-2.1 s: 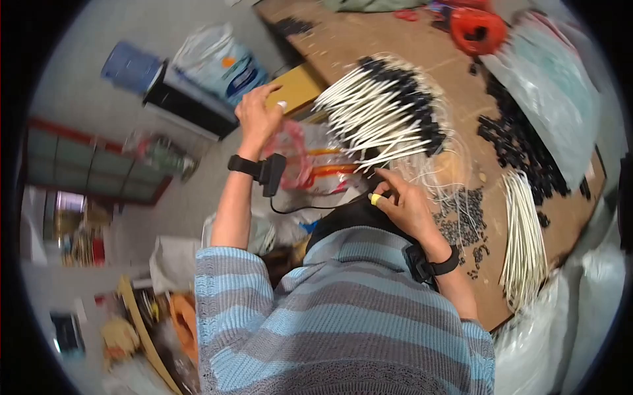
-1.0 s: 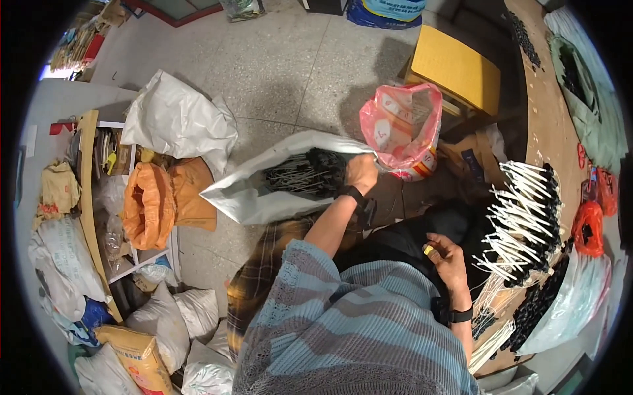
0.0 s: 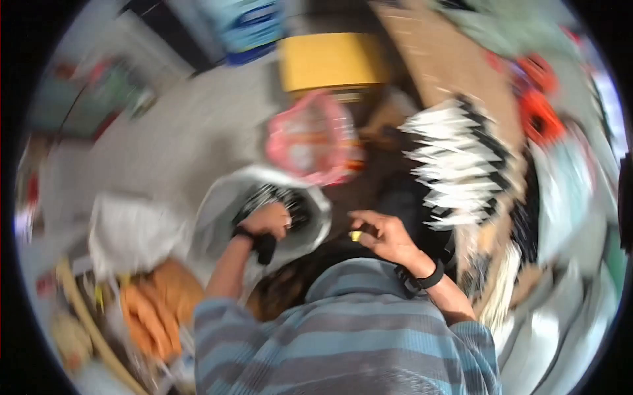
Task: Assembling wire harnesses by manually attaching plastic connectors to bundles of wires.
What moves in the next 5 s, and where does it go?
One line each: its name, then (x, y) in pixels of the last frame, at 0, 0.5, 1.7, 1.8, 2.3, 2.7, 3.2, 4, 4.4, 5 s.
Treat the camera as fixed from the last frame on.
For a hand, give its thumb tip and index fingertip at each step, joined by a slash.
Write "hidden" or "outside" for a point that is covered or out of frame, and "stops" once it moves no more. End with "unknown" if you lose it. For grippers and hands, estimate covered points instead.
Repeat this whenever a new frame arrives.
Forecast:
bundle of assembled white wires with black connectors: (463, 163) (466, 167) (480, 153) (482, 152) (305, 166) (275, 215) (268, 214) (268, 214) hidden hidden
left hand: (285, 233)/(286, 230) (454, 143)/(451, 99) (469, 167)/(478, 141) (470, 168)/(479, 139) (320, 211)/(300, 190) (316, 229)/(306, 221) (300, 228)/(297, 230) (384, 176)/(390, 162) (469, 254)/(485, 258) (483, 242)/(495, 245)
right hand: (360, 236)/(353, 218) (465, 220)/(466, 217) (469, 173)/(473, 157) (471, 175)/(475, 157) (320, 205)/(310, 196) (292, 230)/(294, 223) (291, 211)/(287, 200) (410, 234)/(409, 206) (474, 330)/(483, 321) (453, 348)/(462, 343)

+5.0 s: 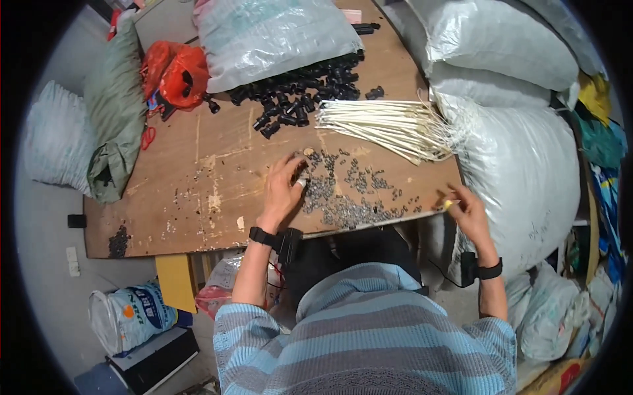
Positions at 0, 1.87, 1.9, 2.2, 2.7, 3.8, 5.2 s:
handful of thin black pins: hidden (283, 104) (284, 104) (287, 108) (268, 103) (273, 148) (280, 179)
left hand: (297, 181)/(303, 159) (279, 106)/(279, 104) (279, 103)/(278, 100) (285, 111)/(285, 104) (270, 104)/(271, 97) (261, 140)/(275, 135) (274, 167)/(277, 167)
right hand: (450, 206)/(449, 186) (367, 146)/(360, 126) (359, 136)/(352, 116) (310, 87)/(310, 82) (309, 90)/(311, 87) (281, 154)/(287, 148) (317, 81)/(318, 81)

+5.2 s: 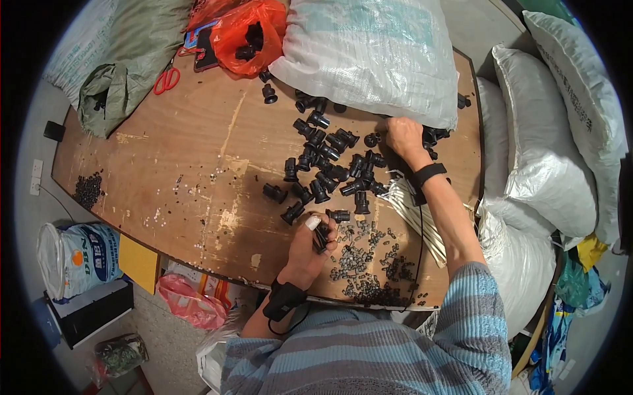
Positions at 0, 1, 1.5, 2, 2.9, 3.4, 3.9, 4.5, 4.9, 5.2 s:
handful of thin black pins: (321, 235) (319, 235) (330, 224) (319, 227) (268, 286) (232, 277) (212, 236) hidden hidden hidden
left hand: (318, 216)/(323, 220) (314, 215)/(319, 218) (324, 202)/(336, 201) (317, 207)/(324, 207) (257, 262)/(264, 266) (218, 270)/(219, 266) (199, 238)/(199, 230) (199, 234)/(205, 227) (239, 277)/(244, 272) (356, 279)/(368, 267)
right hand: (393, 129)/(393, 129) (381, 119)/(383, 115) (376, 156)/(372, 150) (376, 122)/(378, 120) (323, 293)/(318, 284) (319, 306)/(316, 301) (322, 302)/(319, 297) (316, 312)/(315, 300) (362, 297)/(362, 284) (436, 251)/(438, 239)

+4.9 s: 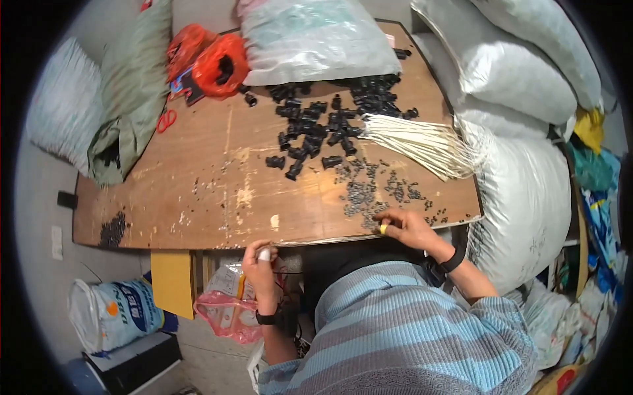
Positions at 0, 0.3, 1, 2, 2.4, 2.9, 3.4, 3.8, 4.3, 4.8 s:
black plastic connector: hidden hidden hidden hidden hidden (326, 153) (326, 193) (329, 216) (347, 221) (344, 224)
white sleeved wire: hidden hidden hidden hidden hidden hidden (386, 163) (369, 202) (380, 216) (297, 268)
left hand: (265, 250)/(268, 242) (367, 207)/(373, 193) (366, 126)/(371, 114) (318, 104)/(307, 90) (307, 119)/(309, 94) (327, 171)/(335, 160) (330, 202)/(328, 182) (341, 216)/(345, 198) (342, 223)/(349, 215) (344, 237)/(342, 220)
right hand: (383, 228)/(378, 218) (430, 164)/(427, 154) (428, 136)/(422, 130) (344, 97)/(348, 85) (369, 114)/(367, 93) (431, 178)/(432, 176) (416, 179)/(412, 173) (418, 211)/(412, 205) (404, 213)/(398, 204) (339, 203)/(314, 188)

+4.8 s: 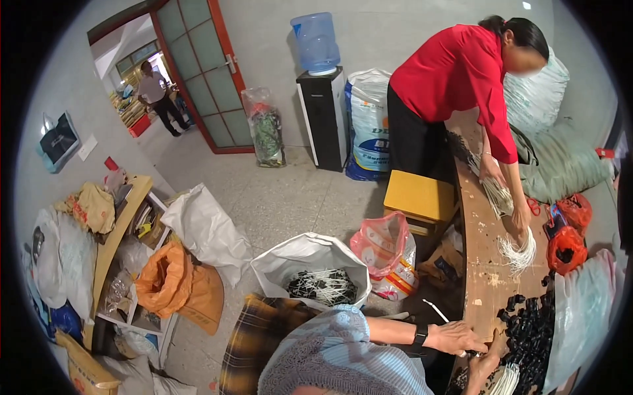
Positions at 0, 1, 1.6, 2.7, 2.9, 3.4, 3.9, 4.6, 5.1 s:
black plastic connector: (473, 353) (491, 365) (489, 375) (478, 380) (474, 382) (472, 383) (483, 378) (486, 367) (487, 371)
white sleeved wire: (440, 314) (501, 370) (484, 359) (477, 353) (468, 365) (469, 360) (478, 351) (476, 344) (487, 341)
left hand: (461, 353)/(477, 351) (475, 371)/(480, 371) (472, 369)/(485, 373) (469, 371)/(478, 377) (483, 346)/(491, 349) (484, 341)/(492, 344) (473, 379)/(486, 378) (473, 370)/(477, 370) (468, 369)/(479, 373)
right hand: (479, 351)/(496, 332) outside (471, 392)/(477, 389) (467, 388)/(473, 382) (465, 389)/(468, 386) (465, 389)/(465, 386) (469, 385)/(471, 382) (468, 383)/(474, 381) (465, 391)/(477, 382)

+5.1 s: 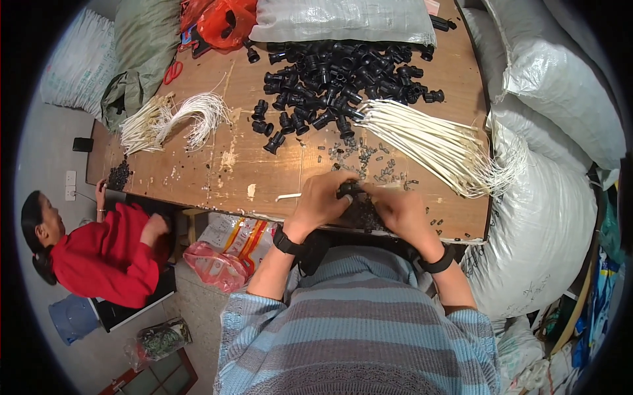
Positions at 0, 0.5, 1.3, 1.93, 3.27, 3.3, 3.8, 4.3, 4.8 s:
black plastic connector: (348, 190) (360, 200) (342, 244) (343, 234) (220, 153) stops
white sleeved wire: (297, 196) (298, 198) (360, 229) (359, 217) (229, 183) (228, 183) (217, 189) stops
black plastic connector: hidden hidden hidden hidden hidden hidden (314, 157) (333, 170) (329, 168)
white sleeved wire: hidden hidden hidden hidden hidden hidden hidden (391, 161) (367, 172)
left hand: (345, 199)/(356, 181) (356, 208)/(362, 198) (341, 246)/(353, 233) (347, 233)/(351, 239) (235, 160)/(225, 148) (244, 158)/(234, 144) (311, 166)/(320, 149) (331, 180)/(343, 161) (330, 179)/(341, 161)
right hand: (379, 203)/(367, 189) (364, 211)/(371, 203) (359, 243)/(366, 237) (352, 229)/(353, 227) (362, 234)/(359, 219) (371, 224)/(369, 211) (433, 175)/(435, 170) (431, 178)/(433, 172) (396, 193)/(391, 182)

